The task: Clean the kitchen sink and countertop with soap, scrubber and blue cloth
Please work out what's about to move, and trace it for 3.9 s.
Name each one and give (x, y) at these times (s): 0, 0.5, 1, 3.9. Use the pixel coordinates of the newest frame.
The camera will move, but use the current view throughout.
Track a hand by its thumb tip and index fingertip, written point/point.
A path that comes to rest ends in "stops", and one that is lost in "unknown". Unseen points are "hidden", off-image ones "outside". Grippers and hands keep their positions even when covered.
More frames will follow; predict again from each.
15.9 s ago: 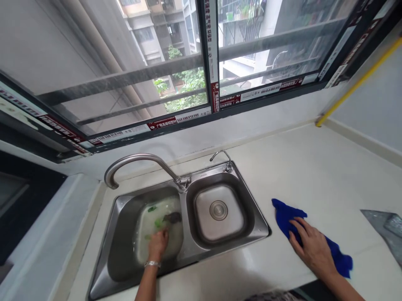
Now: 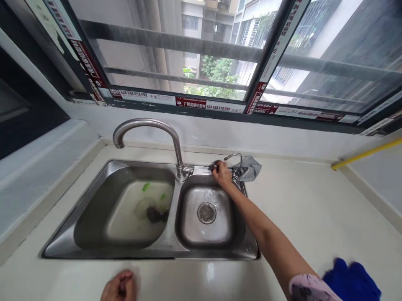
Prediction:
blue cloth: (352, 282) (352, 282) outside outside
round metal drain stopper: (215, 166) (222, 158) (222, 158) hidden
right hand: (215, 170)/(217, 165) (220, 173)/(219, 163) (309, 247)/(315, 237) unknown

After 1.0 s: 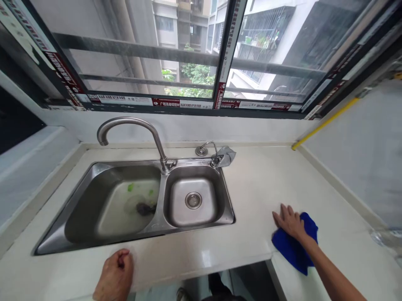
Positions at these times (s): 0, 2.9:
blue cloth: (295, 241) outside
right hand: (274, 211)/(279, 203) outside

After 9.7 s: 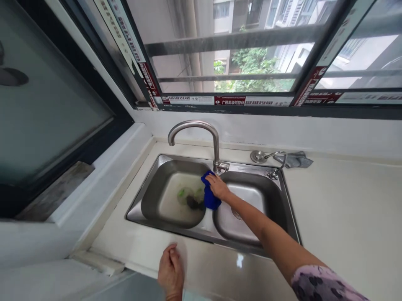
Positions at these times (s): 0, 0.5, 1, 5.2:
blue cloth: (211, 191) (208, 193) (202, 224) (277, 196)
right hand: (211, 186)/(204, 179) (204, 189)/(201, 183) (205, 232)/(197, 220) (277, 195)/(275, 182)

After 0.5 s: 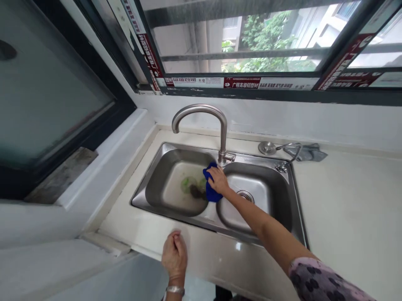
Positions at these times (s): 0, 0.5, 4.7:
blue cloth: (212, 183) (205, 212) (285, 190)
right hand: (209, 179)/(205, 173) (208, 220)/(201, 208) (285, 189)/(284, 176)

